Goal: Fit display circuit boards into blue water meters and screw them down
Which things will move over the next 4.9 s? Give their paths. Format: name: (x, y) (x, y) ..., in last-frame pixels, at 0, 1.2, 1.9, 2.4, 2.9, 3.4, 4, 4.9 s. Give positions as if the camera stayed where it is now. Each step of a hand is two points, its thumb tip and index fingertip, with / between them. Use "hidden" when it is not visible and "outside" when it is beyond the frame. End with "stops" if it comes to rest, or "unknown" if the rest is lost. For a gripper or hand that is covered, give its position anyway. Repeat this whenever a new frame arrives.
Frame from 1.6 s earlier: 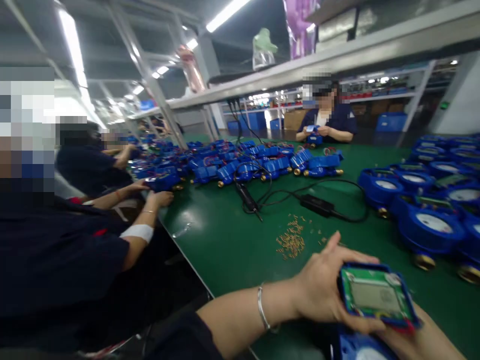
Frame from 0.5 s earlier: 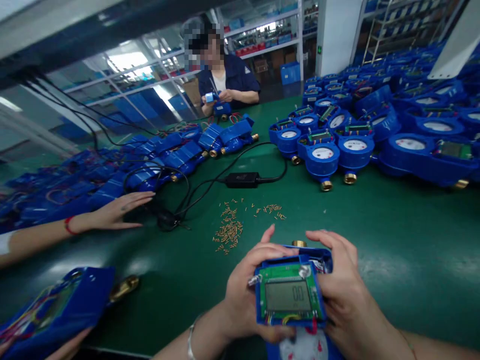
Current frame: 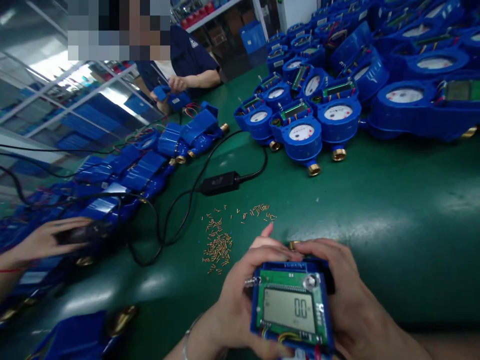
blue water meter with white dial: (307, 335) (323, 359) outside outside (310, 354) (310, 358) (312, 355) (320, 342)
green LCD circuit board in blue tray: (290, 308) (299, 309) (288, 293) (289, 293) (291, 293) (289, 293) (289, 293) (289, 277)
left hand: outside/(286, 263) outside/(286, 272) (305, 329)/(277, 267) (307, 324)/(277, 263) (305, 320)/(276, 264) (305, 322)/(277, 265) (303, 318)/(278, 263) (302, 301)/(275, 254)
right hand: (302, 329)/(299, 312) (308, 301)/(288, 287) (322, 333)/(304, 263) (328, 317)/(322, 304) (325, 305)/(322, 301) (322, 308)/(320, 303) (310, 312)/(329, 306) (322, 287)/(319, 286)

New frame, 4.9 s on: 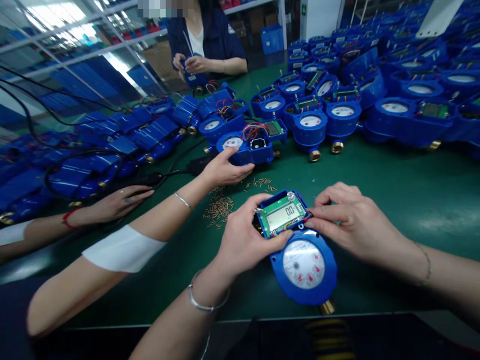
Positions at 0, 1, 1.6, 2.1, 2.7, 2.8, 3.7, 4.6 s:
green LCD circuit board in blue tray: (283, 215) (274, 220) (278, 218) (281, 217) (282, 218) (282, 219) (284, 210) (284, 216)
right hand: (308, 221)/(305, 222) (297, 223)/(293, 218) (299, 228)/(306, 227) (313, 226)/(309, 210) (308, 220)/(304, 218) (307, 219)/(304, 218) (310, 218)/(314, 218) (338, 267)/(311, 238)

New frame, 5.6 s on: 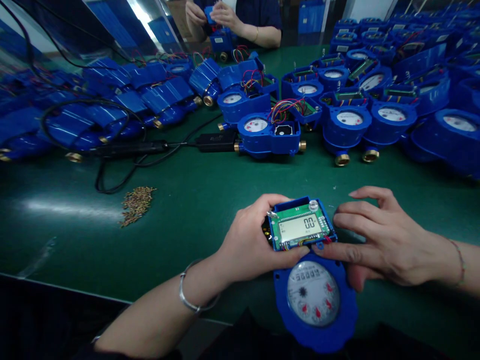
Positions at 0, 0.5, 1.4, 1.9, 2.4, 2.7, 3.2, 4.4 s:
right hand: (346, 287)/(315, 251) (348, 295)/(323, 246) (347, 309)/(348, 247) (342, 303)/(339, 246) (363, 254)/(330, 254) (348, 253)/(339, 239) (333, 245)/(323, 238) (346, 249)/(341, 208)

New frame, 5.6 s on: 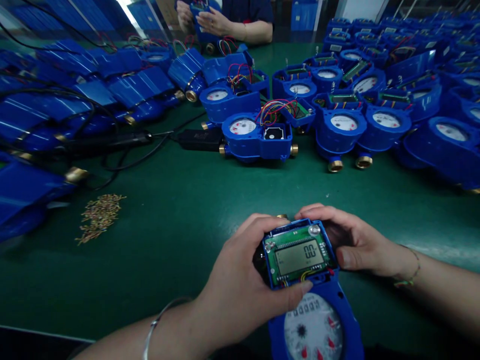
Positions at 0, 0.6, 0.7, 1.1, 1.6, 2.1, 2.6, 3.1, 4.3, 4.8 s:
blue water meter with white dial: (311, 312) (309, 309) (310, 309) (309, 309) (308, 307) (310, 318) (308, 325) (309, 326) (291, 298) (279, 274)
left hand: (307, 285)/(295, 229) (306, 281)/(294, 231) (307, 284)/(294, 231) (309, 285)/(294, 230) (306, 282)/(292, 228) (311, 289)/(295, 232) (316, 294)/(296, 232) (317, 302)/(297, 236) (287, 283)/(286, 246) (282, 272)/(280, 239)
right hand: (338, 269)/(309, 222) (335, 261)/(305, 220) (332, 265)/(304, 222) (333, 263)/(307, 222) (338, 270)/(310, 224) (340, 276)/(311, 224) (345, 290)/(307, 219) (302, 295)/(287, 228) (310, 280)/(296, 224) unknown

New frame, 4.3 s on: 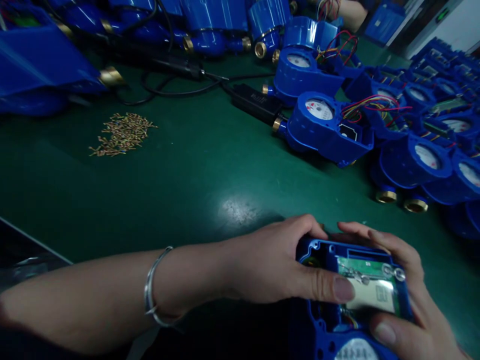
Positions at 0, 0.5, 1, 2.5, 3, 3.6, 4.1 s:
blue water meter with white dial: (345, 325) (341, 292) (346, 292) outside (374, 357) (369, 352) (366, 354)
green LCD circuit board in blue tray: (369, 291) (365, 280) (368, 283) (394, 285) (368, 277) stops
left hand: (356, 310)/(332, 256) (360, 297)/(332, 248) (358, 299)/(329, 242) (368, 282)/(329, 249) (361, 278)/(324, 245) stops

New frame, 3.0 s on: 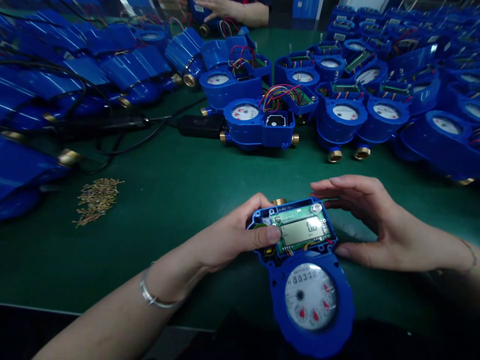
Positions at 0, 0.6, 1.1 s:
right hand: (338, 256)/(332, 186) (334, 254)/(314, 188) (329, 253)/(313, 198)

